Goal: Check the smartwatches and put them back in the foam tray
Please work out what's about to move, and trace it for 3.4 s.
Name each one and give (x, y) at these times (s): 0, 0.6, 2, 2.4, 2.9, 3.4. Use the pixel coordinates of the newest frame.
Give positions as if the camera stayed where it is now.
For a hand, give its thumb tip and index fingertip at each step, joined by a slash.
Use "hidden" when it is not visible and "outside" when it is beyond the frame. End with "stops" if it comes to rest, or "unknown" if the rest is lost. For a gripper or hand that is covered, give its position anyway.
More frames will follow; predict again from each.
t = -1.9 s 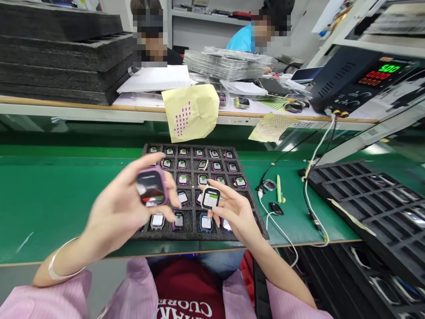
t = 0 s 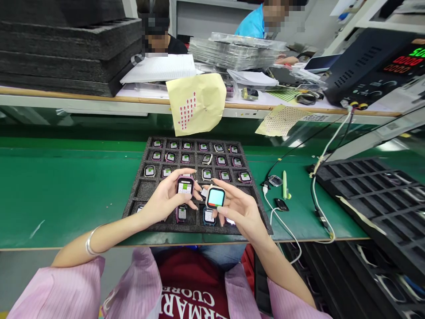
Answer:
purple smartwatch: (185, 187) (171, 188) hidden hidden (143, 189) (143, 189)
white smartwatch: (216, 198) (235, 194) hidden hidden hidden hidden
purple smartwatch: hidden hidden (166, 189) (184, 173) (188, 182) (188, 186)
purple smartwatch: hidden (223, 192) (224, 192) (228, 181) (222, 184) (220, 191)
left hand: (197, 193)/(196, 172) (183, 197)/(180, 172) (170, 195)/(173, 186) (185, 181)/(188, 168) (187, 190)/(198, 171) (195, 182)/(201, 173)
right hand: (217, 206)/(215, 178) (233, 204)/(231, 182) (224, 197)/(223, 187) (227, 191)/(228, 172) (224, 182)/(221, 172) (224, 189)/(218, 177)

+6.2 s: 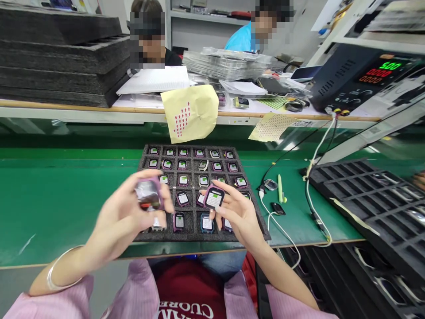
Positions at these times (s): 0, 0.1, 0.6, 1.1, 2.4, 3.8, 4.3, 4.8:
purple smartwatch: hidden (168, 194) (183, 195) (182, 192) (178, 194) hidden hidden hidden
purple smartwatch: (183, 198) (183, 198) hidden hidden hidden (182, 183) (181, 185) (185, 205)
purple smartwatch: (201, 199) (201, 199) (201, 199) (201, 199) (201, 199) hidden (213, 190) (217, 193)
right hand: (216, 207)/(215, 181) (216, 205)/(215, 181) (217, 198)/(215, 185) (216, 205)/(215, 181) (214, 208)/(212, 185) unknown

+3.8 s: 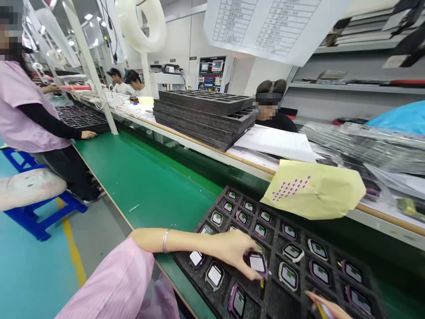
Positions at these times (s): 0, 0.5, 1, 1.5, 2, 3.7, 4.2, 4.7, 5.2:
purple smartwatch: (257, 262) (264, 269) (250, 296) (264, 289) (262, 280) hidden hidden (248, 251) (274, 298)
left hand: (262, 291)/(257, 263) (274, 288)/(284, 275) (271, 293)/(271, 297) (269, 305)/(281, 287) (280, 287)/(285, 278) unknown

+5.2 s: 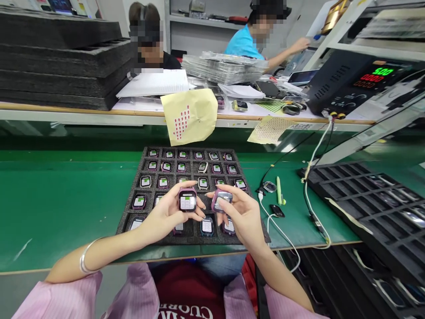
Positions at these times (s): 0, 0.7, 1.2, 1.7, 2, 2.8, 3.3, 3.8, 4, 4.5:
purple smartwatch: (188, 200) (186, 196) (183, 193) (184, 193) (183, 195) (184, 185) stops
purple smartwatch: (222, 200) (219, 206) (221, 207) (218, 206) (216, 205) (202, 190) stops
purple smartwatch: (136, 224) (136, 224) (136, 224) (136, 224) (136, 224) (136, 224) (136, 224) (136, 224) (140, 209) (155, 192)
purple smartwatch: (246, 218) (246, 218) (246, 218) (246, 218) (246, 218) (246, 218) (246, 218) (246, 218) (241, 206) (250, 198)
black foam tray: (193, 191) (193, 191) (193, 191) (193, 191) (193, 191) (193, 189) (192, 179) stops
left hand: (197, 212)/(199, 183) (198, 210)/(194, 177) (192, 194)/(194, 180) (196, 204)/(192, 176) (196, 209)/(188, 174) (150, 206)/(146, 183) (136, 210)/(138, 195) (137, 213)/(144, 203) (140, 212)/(145, 204) (153, 200)/(155, 187)
right hand: (219, 199)/(215, 184) (218, 212)/(216, 185) (223, 207)/(216, 190) (214, 215)/(214, 187) (211, 217)/(211, 185) (245, 203)/(245, 188) (247, 205)/(248, 199) (240, 212)/(241, 202) (240, 212)/(241, 202) (241, 211)/(240, 196)

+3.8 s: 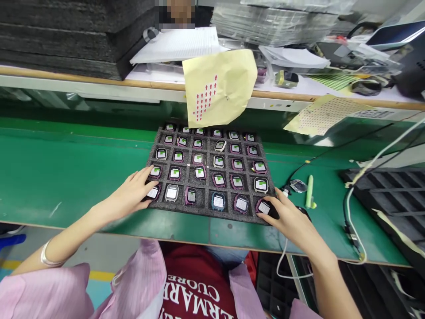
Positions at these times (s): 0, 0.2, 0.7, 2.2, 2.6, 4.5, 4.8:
purple smartwatch: (153, 192) (152, 193) (165, 179) (201, 188) (202, 198) hidden (186, 194)
purple smartwatch: (264, 207) (265, 208) (267, 205) (240, 208) (246, 208) hidden (264, 198)
left hand: (150, 196)/(158, 186) (153, 195)/(159, 187) (166, 187)/(169, 173) (205, 188)/(211, 173) (204, 202)/(213, 184) unknown
right hand: (259, 210)/(262, 200) (260, 210)/(262, 200) (266, 215)/(266, 197) (249, 207)/(242, 187) (246, 203)/(247, 190) unknown

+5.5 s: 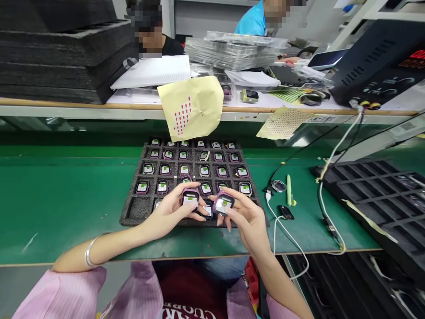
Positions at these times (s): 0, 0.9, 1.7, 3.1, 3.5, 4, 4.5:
purple smartwatch: (191, 199) (188, 201) (186, 203) hidden hidden (135, 208) (135, 208)
purple smartwatch: (223, 204) (224, 211) (235, 211) (243, 210) hidden hidden hidden
white smartwatch: (157, 205) (157, 205) (157, 205) (160, 203) (180, 199) (185, 196) (186, 200)
purple smartwatch: hidden hidden hidden (254, 206) (221, 196) (218, 196) (219, 200)
left hand: (197, 200)/(201, 185) (199, 204)/(201, 189) (199, 220)/(196, 182) (163, 212)/(166, 198) (184, 220)/(190, 191) (186, 206)/(192, 186) (190, 201)/(193, 190)
right hand: (225, 206)/(222, 187) (227, 210)/(222, 194) (231, 222)/(234, 191) (250, 215)/(246, 195) (213, 211)/(214, 185) (216, 193)/(213, 183) (220, 201)/(216, 184)

